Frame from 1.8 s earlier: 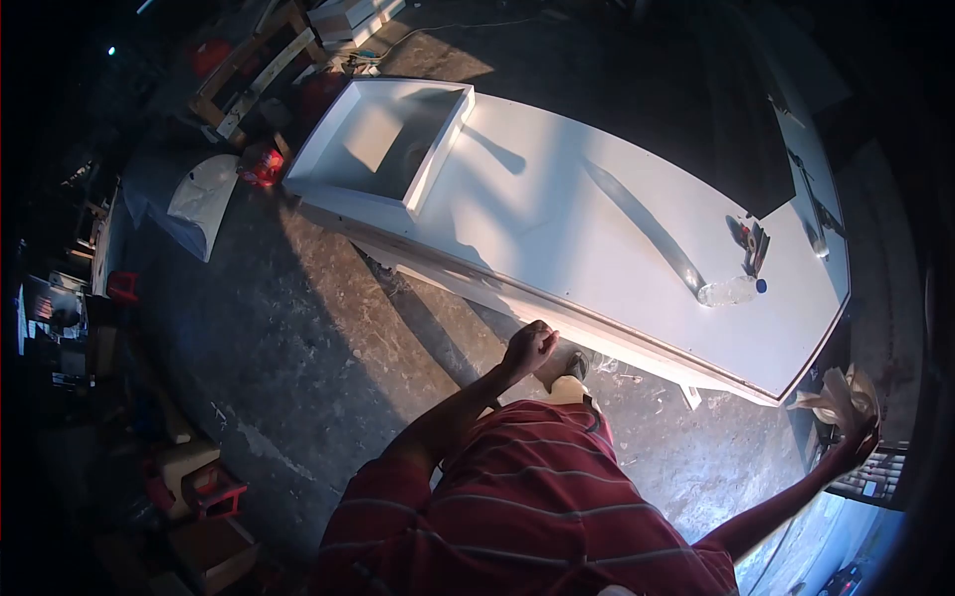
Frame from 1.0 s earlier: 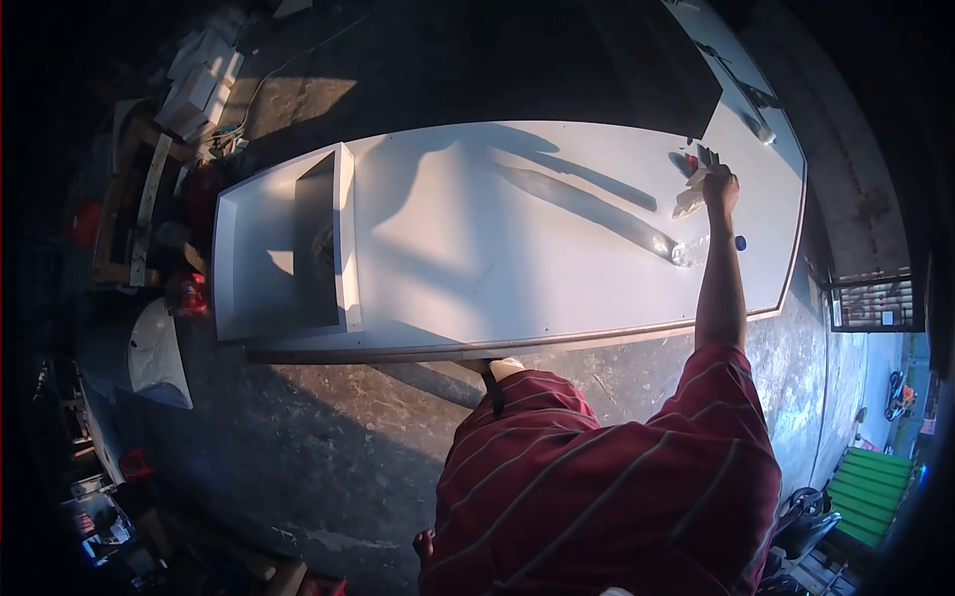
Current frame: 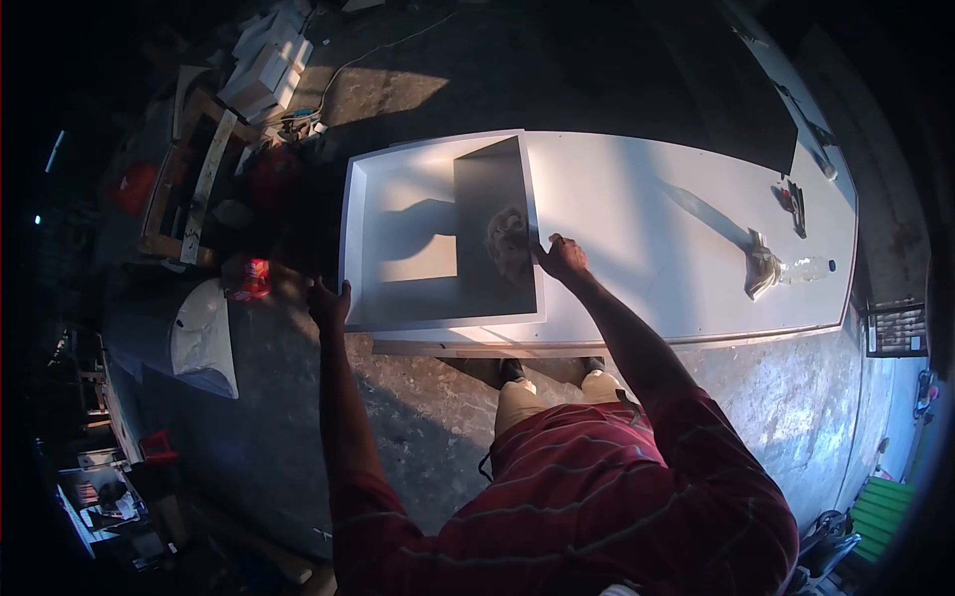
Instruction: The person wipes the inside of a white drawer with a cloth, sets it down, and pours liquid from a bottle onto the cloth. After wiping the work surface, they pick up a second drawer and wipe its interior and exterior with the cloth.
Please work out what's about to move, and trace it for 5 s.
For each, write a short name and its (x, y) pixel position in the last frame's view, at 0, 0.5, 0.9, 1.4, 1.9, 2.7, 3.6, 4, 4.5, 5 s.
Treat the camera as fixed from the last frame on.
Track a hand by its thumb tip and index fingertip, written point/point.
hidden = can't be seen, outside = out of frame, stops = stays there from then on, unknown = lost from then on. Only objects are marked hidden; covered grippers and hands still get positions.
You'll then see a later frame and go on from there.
cream wiping cloth: (761, 268) (761, 268) (761, 268) (761, 268) (761, 268) (765, 241) (820, 188) (750, 205) (628, 289) (543, 266)
white drawer with front panel: (440, 231) (446, 239) (466, 239) (633, 225) (697, 249) (697, 246) (724, 239) (718, 232) stops
crumpled beige rag: (507, 243) (511, 242) (532, 238) (708, 239) (754, 259) (761, 253) stops
left hand: (343, 277)/(317, 272) (350, 252)/(340, 262) (360, 250)/(350, 260) (537, 220)/(524, 231) (633, 237)/(623, 246) (636, 245)/(624, 253) (670, 235)/(661, 241) (638, 268)/(632, 271) (476, 512)/(477, 515) (456, 512)/(456, 512)
right hand: (532, 239)/(553, 234) (516, 236)/(543, 238) (541, 237)/(557, 237) (722, 234)/(725, 236) (763, 256)/(765, 255) (780, 223)/(776, 228) (838, 181)/(836, 174) (767, 185)/(760, 179) (632, 262)/(637, 252) (485, 287)/(497, 259)

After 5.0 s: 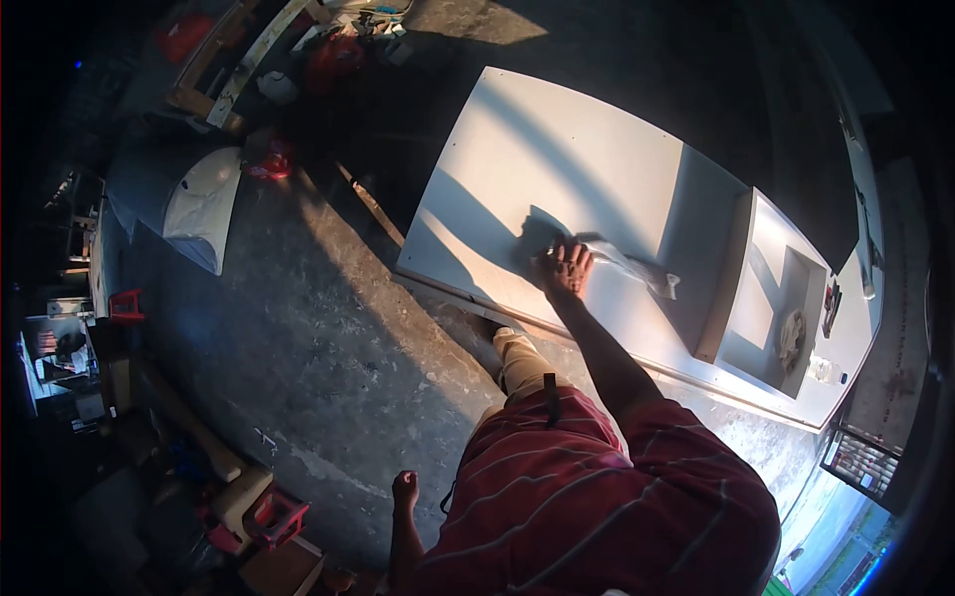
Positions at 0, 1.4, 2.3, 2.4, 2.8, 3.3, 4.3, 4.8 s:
cream wiping cloth: (604, 256) (486, 201) (634, 152) (553, 112) (552, 62) (622, 120) (661, 306) (417, 205)
left hand: (414, 468)/(414, 468) (371, 441)/(373, 442) (368, 429)/(372, 430) (369, 429)/(372, 431) (362, 420)/(364, 422) (371, 430)/(372, 433) (330, 445)/(333, 446) (334, 453)/(337, 454)
right hand: (537, 252)/(560, 229) (459, 198)/(462, 182) (610, 155)/(619, 148) (528, 123)/(542, 111) (549, 94)/(547, 80) (592, 120)/(598, 105) (656, 245)/(688, 265) (396, 195)/(393, 184)

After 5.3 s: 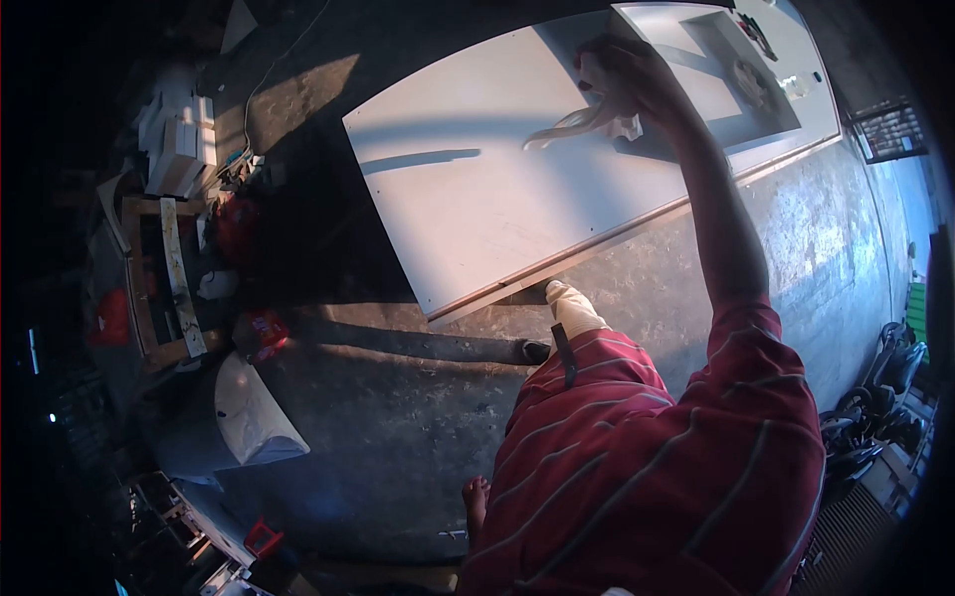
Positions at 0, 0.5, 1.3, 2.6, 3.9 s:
cream wiping cloth: (604, 104) (653, 150) (428, 220) (663, 120) (835, 121)
left hand: (478, 472)/(482, 475) (475, 186)/(477, 184) (340, 331)/(348, 308) (400, 368)/(403, 355) (640, 196)/(627, 195)
right hand: (596, 48)/(582, 53) (627, 153)/(642, 137) (432, 249)/(422, 223) (618, 140)/(627, 126) (767, 144)/(761, 145)

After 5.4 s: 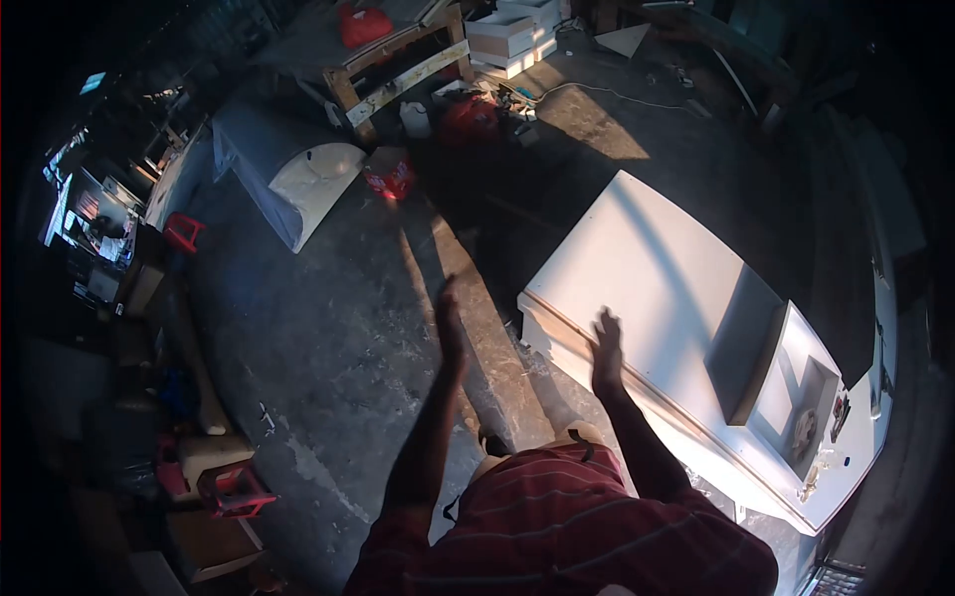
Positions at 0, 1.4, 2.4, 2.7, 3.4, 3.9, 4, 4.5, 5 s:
left hand: (448, 298)/(452, 282) (451, 58)/(458, 61) (512, 97)/(510, 104) (537, 32)/(537, 34) (535, 44)/(538, 46) (527, 11)/(520, 16) (528, 12)/(521, 17) (527, 10)/(522, 14) outside
right hand: (617, 321)/(607, 307) (541, 276)/(546, 275) (637, 104)/(640, 105) (627, 76)/(631, 79) outside/(578, 1) outside outside (538, 3)/(537, 4) outside

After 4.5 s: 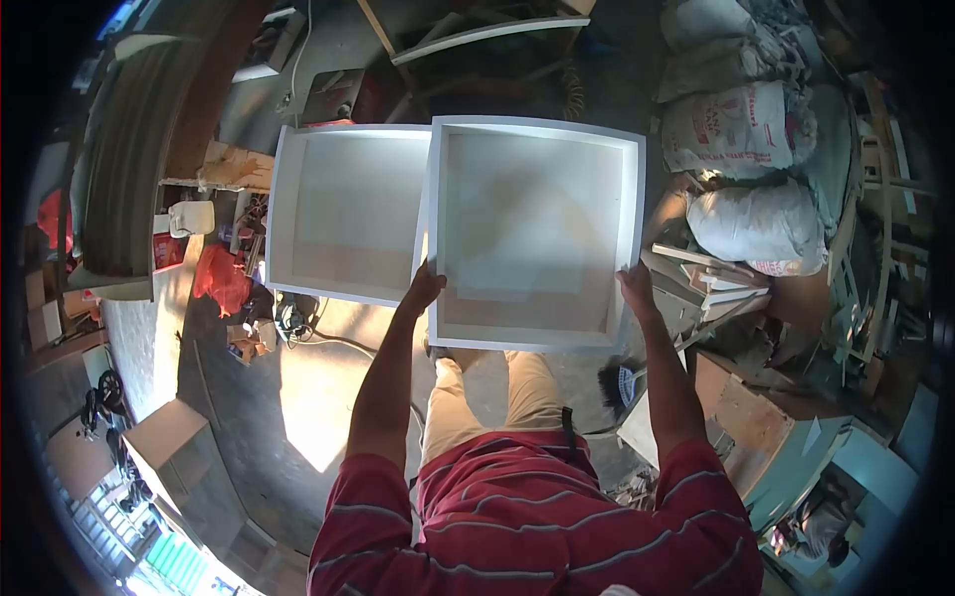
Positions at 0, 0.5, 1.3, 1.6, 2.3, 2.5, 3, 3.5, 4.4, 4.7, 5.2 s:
white drawer with stained bottom: (534, 232) (437, 320) (298, 492) (238, 487) (201, 471) (167, 459) (110, 417) (90, 394) (85, 325) stops
left hand: (443, 277)/(444, 253) (338, 388)/(350, 362) (318, 546)/(311, 532) (272, 531)/(267, 519) (209, 509)/(216, 504) (175, 490)/(178, 483) (105, 427)/(99, 421) (86, 406)/(79, 399) (81, 334)/(76, 327) (82, 327)/(78, 318) (76, 327)/(72, 316)
right hand: (616, 268)/(624, 258) (561, 304)/(555, 283) (272, 461)/(279, 457) (199, 470)/(204, 466) (179, 438)/(189, 439) (146, 437)/(156, 438) (132, 380)/(138, 372) (122, 368)/(126, 362) (86, 331)/(89, 330) (90, 320)/(91, 321) (82, 307)/(84, 303)

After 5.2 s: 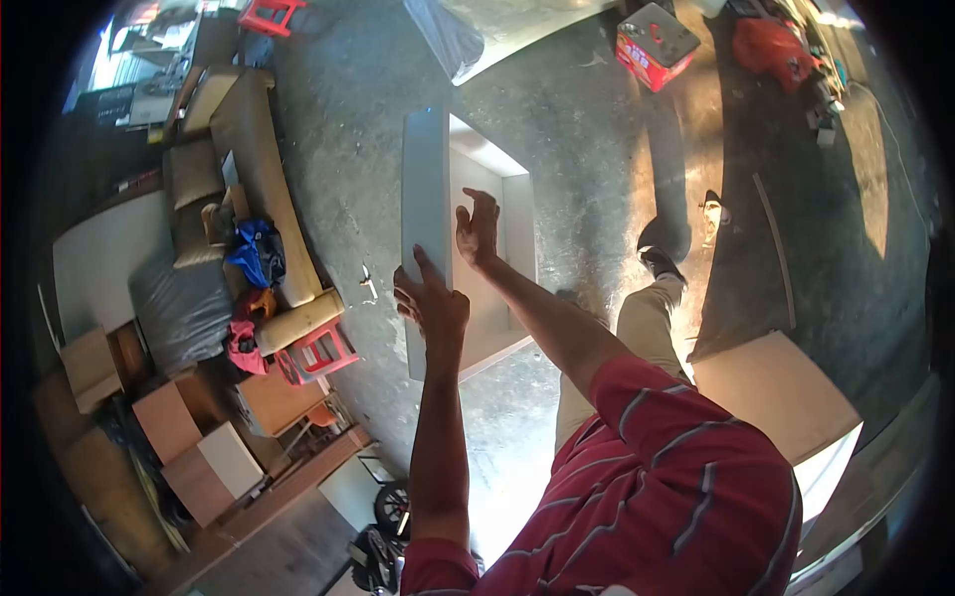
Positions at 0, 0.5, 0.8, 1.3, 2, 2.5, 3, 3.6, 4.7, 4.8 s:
white drawer with stained bottom: (470, 241) (477, 240) (503, 242) (532, 220) (581, 187) (611, 108) (654, 123) (680, 229) (674, 469) (674, 442)
left hand: (443, 291)/(413, 246) (432, 295)/(412, 239) (446, 296)/(431, 236) (501, 264)/(494, 224) (542, 238)/(557, 191) (619, 314)/(623, 291) (612, 345)/(622, 320) (624, 346)/(606, 310) (607, 484)/(550, 498) (586, 468)/(540, 483)
right hand: (456, 207)/(461, 190) (475, 168)/(481, 153) (501, 165)/(506, 150) (607, 242)/(601, 241) (614, 136)/(584, 151) (705, 138)/(651, 107) (733, 154)/(684, 119) (738, 199)/(692, 180) (657, 555)/(654, 481) (662, 541)/(648, 467)

